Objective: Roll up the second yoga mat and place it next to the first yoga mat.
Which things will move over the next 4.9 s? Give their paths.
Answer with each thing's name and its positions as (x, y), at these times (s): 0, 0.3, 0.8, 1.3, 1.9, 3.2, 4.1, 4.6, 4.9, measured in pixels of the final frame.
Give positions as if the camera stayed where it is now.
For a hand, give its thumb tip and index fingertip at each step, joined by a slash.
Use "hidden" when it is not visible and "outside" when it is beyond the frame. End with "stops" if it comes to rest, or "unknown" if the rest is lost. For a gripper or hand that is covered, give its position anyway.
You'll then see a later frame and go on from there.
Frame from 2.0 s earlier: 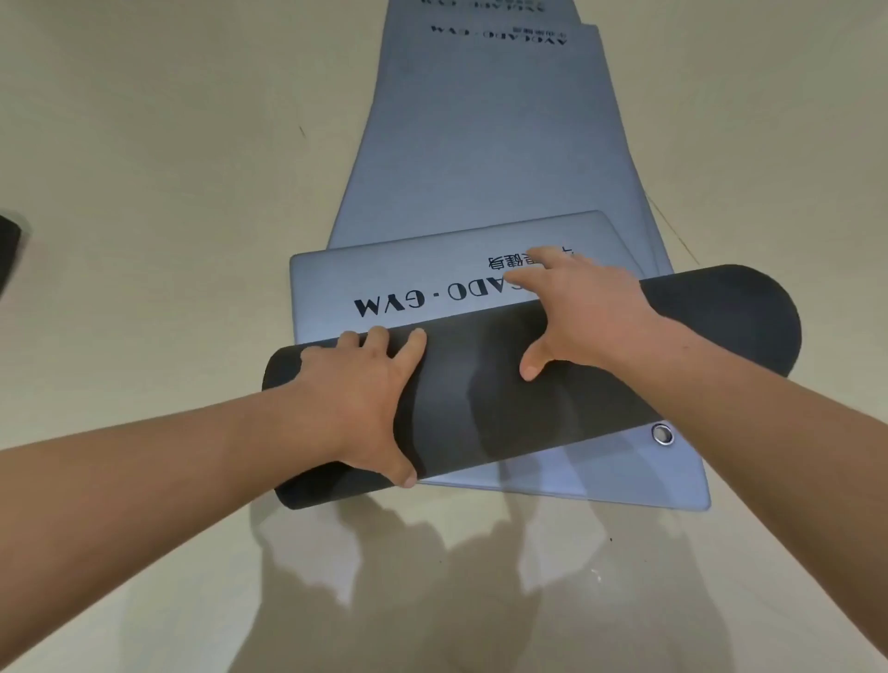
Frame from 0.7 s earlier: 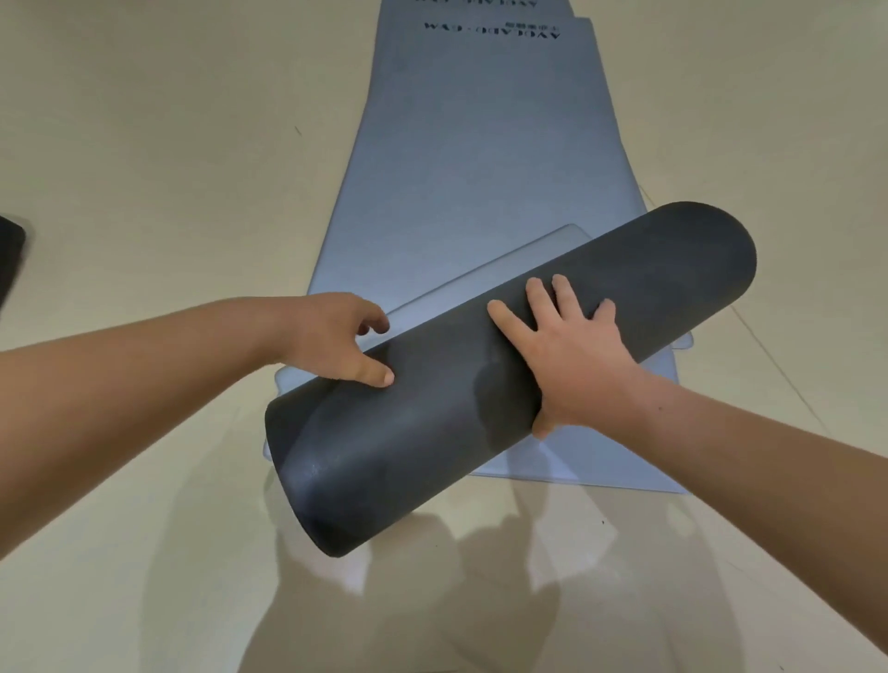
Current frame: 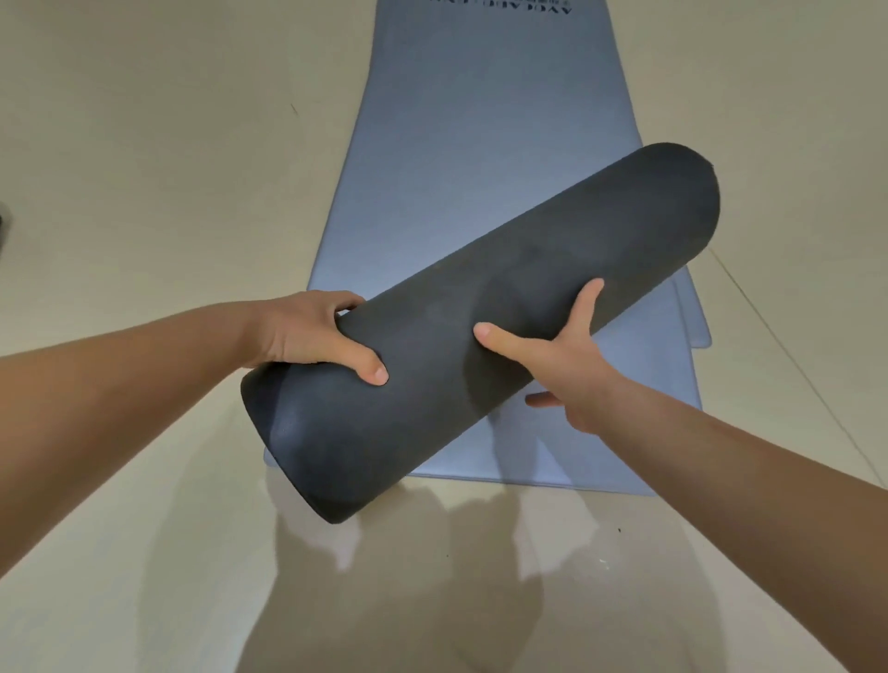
blue and black yoga mat: (493, 319) (497, 326) (483, 319) (155, 331) (28, 386) outside outside outside outside
left hand: (383, 385)/(384, 333) (465, 420)/(441, 396) (431, 409)/(420, 396) (92, 475)/(137, 441) outside/(26, 511) outside outside outside outside
right hand: (479, 324)/(595, 278) (517, 313)/(570, 272) (498, 419)/(496, 387) (205, 438)/(244, 392) outside/(118, 412) outside/(2, 469) outside outside/(55, 448) outside

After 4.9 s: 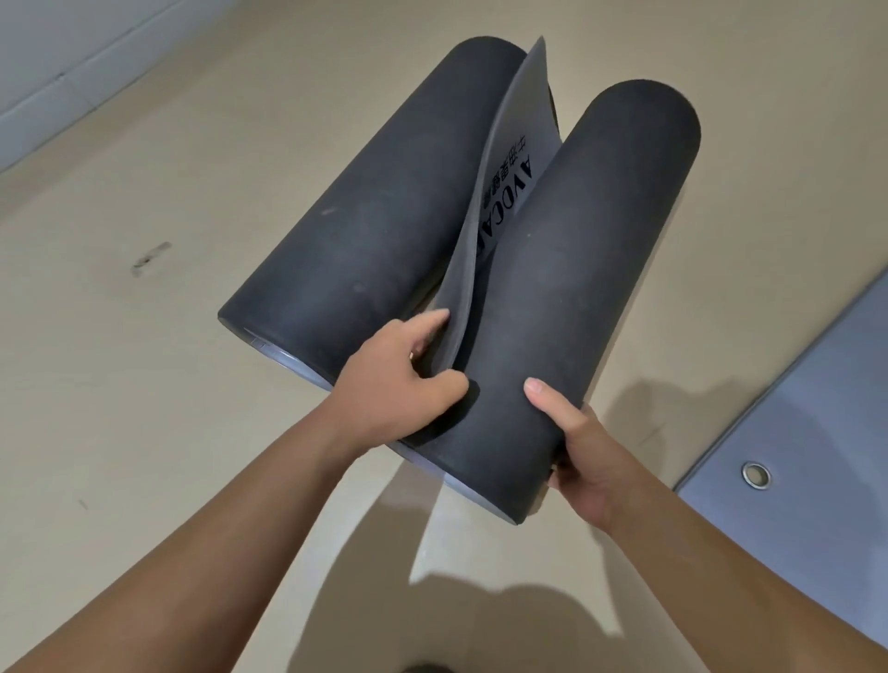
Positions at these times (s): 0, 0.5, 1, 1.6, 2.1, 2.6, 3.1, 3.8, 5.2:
blue and black yoga mat: (555, 284) (589, 294) (573, 275) (552, 264) (556, 257) (551, 260) (540, 260) (560, 275) (568, 265)
left hand: (473, 373)/(456, 309) (424, 361)/(443, 366) (488, 446)/(438, 362) (481, 417)/(434, 356) (468, 408)/(442, 313) (471, 412)/(434, 319) (484, 452)/(415, 320) (484, 415)/(416, 335) (468, 432)/(428, 327)
right hand: (516, 378)/(527, 370) (513, 387)/(598, 360) (540, 349)/(590, 317) (506, 331)/(537, 344) (495, 360)/(551, 339) (510, 379)/(517, 371) (490, 370)/(519, 374) (526, 396)/(552, 395) (483, 407)/(565, 404)

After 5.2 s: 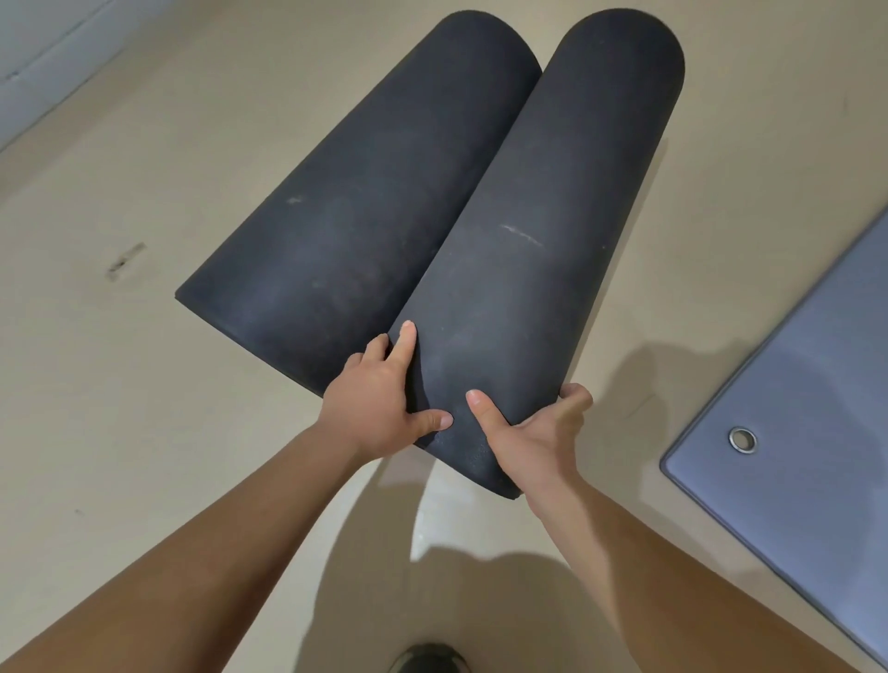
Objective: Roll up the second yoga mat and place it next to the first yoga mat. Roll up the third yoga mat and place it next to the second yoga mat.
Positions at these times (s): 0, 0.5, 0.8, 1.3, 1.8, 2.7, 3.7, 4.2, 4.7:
blue and black yoga mat: (544, 243) (561, 241) (573, 267) (669, 292) (572, 245) (599, 258) outside stops
blue and black yoga mat: (812, 416) (812, 416) (812, 416) (812, 416) (812, 416) (812, 416) (812, 416) outside outside
left hand: (455, 417)/(408, 314) (498, 363)/(473, 291) (768, 488)/(725, 427) (635, 439)/(658, 361) (548, 378)/(547, 237) (507, 299)/(479, 253) outside outside outside
right hand: (468, 392)/(550, 383) (518, 373)/(553, 367) (744, 505)/(747, 507) (852, 509)/(843, 518) (615, 397)/(619, 399) (551, 351)/(574, 351) outside outside outside

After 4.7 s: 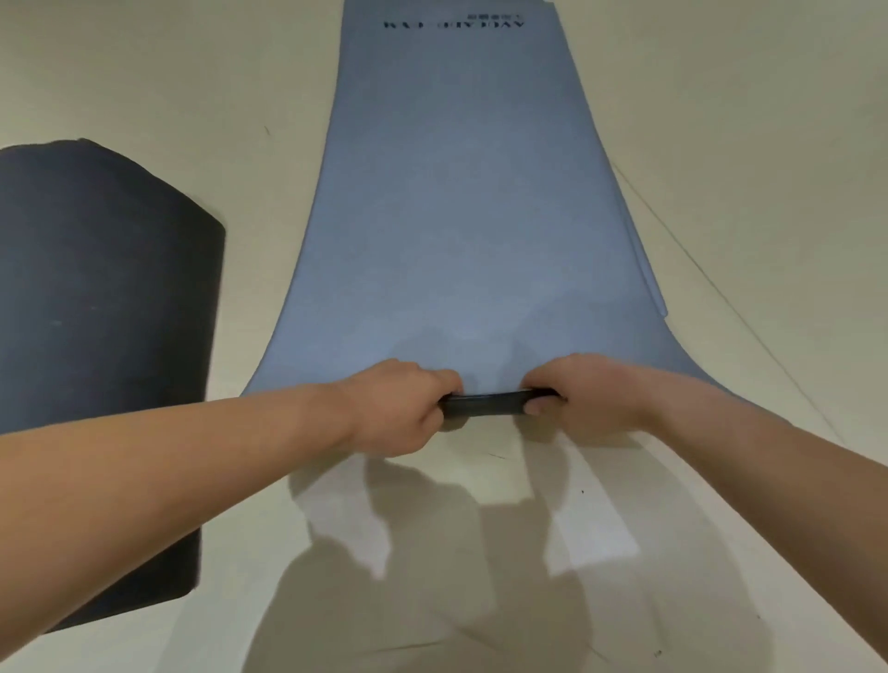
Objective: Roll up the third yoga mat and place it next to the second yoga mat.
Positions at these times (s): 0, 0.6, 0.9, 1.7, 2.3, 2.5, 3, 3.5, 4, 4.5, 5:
blue and black yoga mat: (465, 208) (469, 280) (468, 273) (458, 280) (477, 359) (473, 365) (470, 345) (482, 348) (495, 402) (506, 375) (520, 424)
left hand: (434, 400)/(450, 404) (446, 490)/(457, 352) (429, 440)/(450, 308) (428, 438)/(447, 320) (406, 504)/(454, 447) (413, 457)/(435, 369) (411, 455)/(419, 333) (405, 432)/(428, 358) (428, 442)/(430, 369) (398, 463)/(420, 359) (404, 495)/(440, 437)
right hand: (531, 403)/(540, 411) (512, 316)/(533, 298) (498, 427)/(498, 305) (509, 448)/(479, 326) (555, 506)/(493, 423) (551, 468)/(484, 400) (504, 407)/(458, 300) (502, 433)/(473, 344) (546, 468)/(484, 389) (494, 428)/(474, 329) (545, 484)/(491, 399)

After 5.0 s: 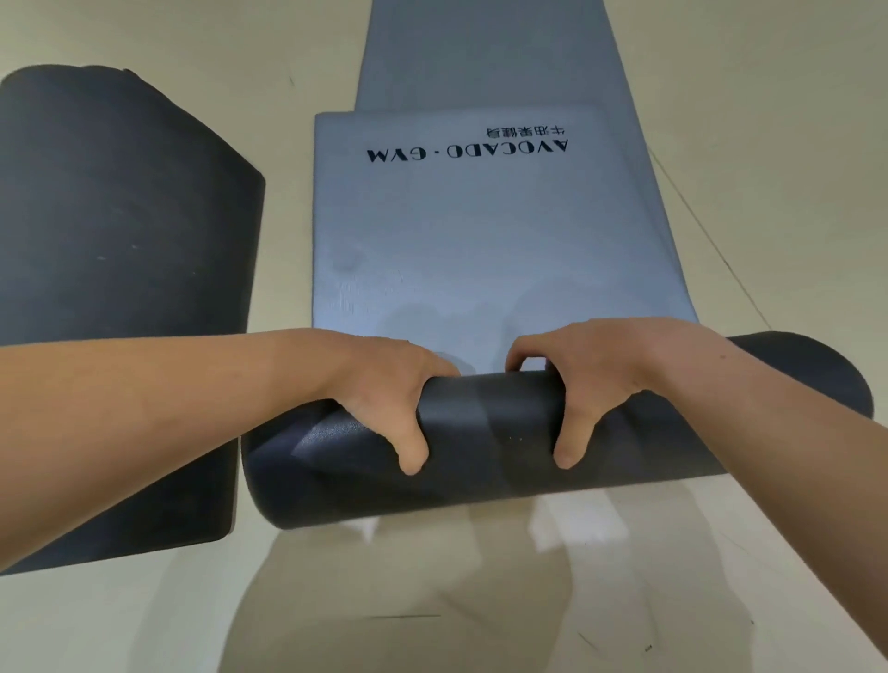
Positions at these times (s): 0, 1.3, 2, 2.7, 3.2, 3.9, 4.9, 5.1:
blue and black yoga mat: (527, 409) (524, 338) (532, 388) (522, 341) (529, 403) (527, 359) (437, 339) (364, 334)
left hand: (412, 468)/(451, 414) (407, 402)/(435, 321) (397, 369)/(403, 314) (399, 429)/(410, 290) (402, 468)/(428, 385) (389, 445)/(390, 327) (393, 460)/(385, 430) (338, 466)/(324, 432)
right hand: (560, 471)/(509, 380) (493, 411)/(466, 306) (528, 444)/(487, 307) (498, 422)/(468, 274) (536, 461)/(490, 354) (510, 418)/(451, 287) (446, 327)/(501, 278) (363, 331)/(423, 278)

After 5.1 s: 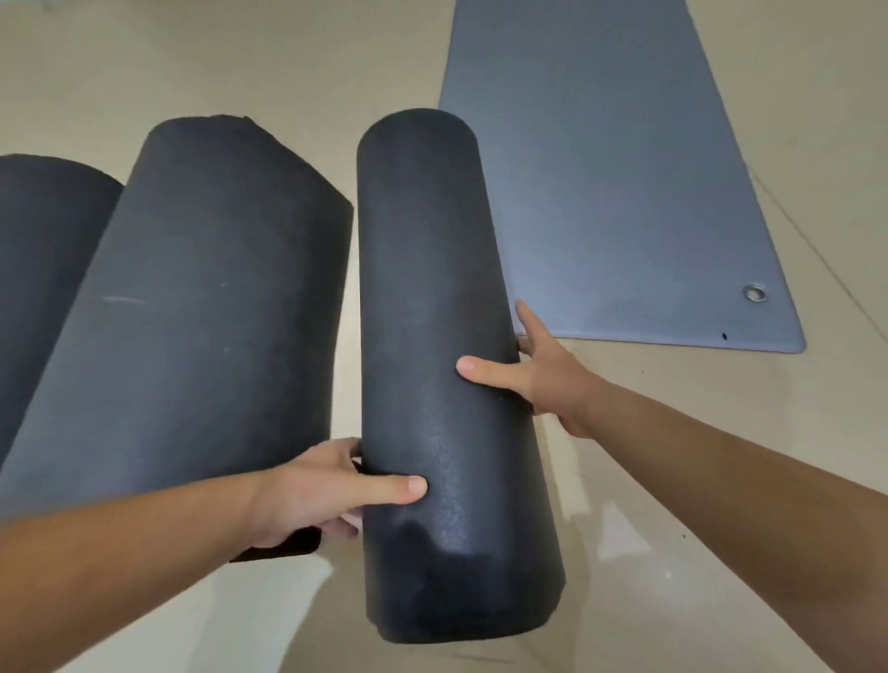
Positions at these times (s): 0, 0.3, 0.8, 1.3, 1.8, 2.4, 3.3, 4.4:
blue and black yoga mat: (444, 361) (398, 367) (377, 352) (312, 313) (296, 309) (300, 289) stops
blue and black yoga mat: (597, 146) (597, 146) (597, 146) (597, 146) (597, 146) (597, 146) (582, 149) (581, 253)
left hand: (428, 499)/(407, 459) (393, 416)/(360, 381) (369, 405)/(326, 362) (294, 351)/(263, 325) (331, 351)/(325, 301) (501, 341)/(501, 331) (518, 306)/(524, 302) (545, 300)/(509, 299)
right hand: (454, 363)/(507, 307) (365, 362)/(431, 323) (370, 370)/(405, 358) (292, 324)/(332, 315) (295, 314)/(324, 325) (524, 356)/(537, 363) (670, 384)/(677, 351) (599, 442)/(607, 287)

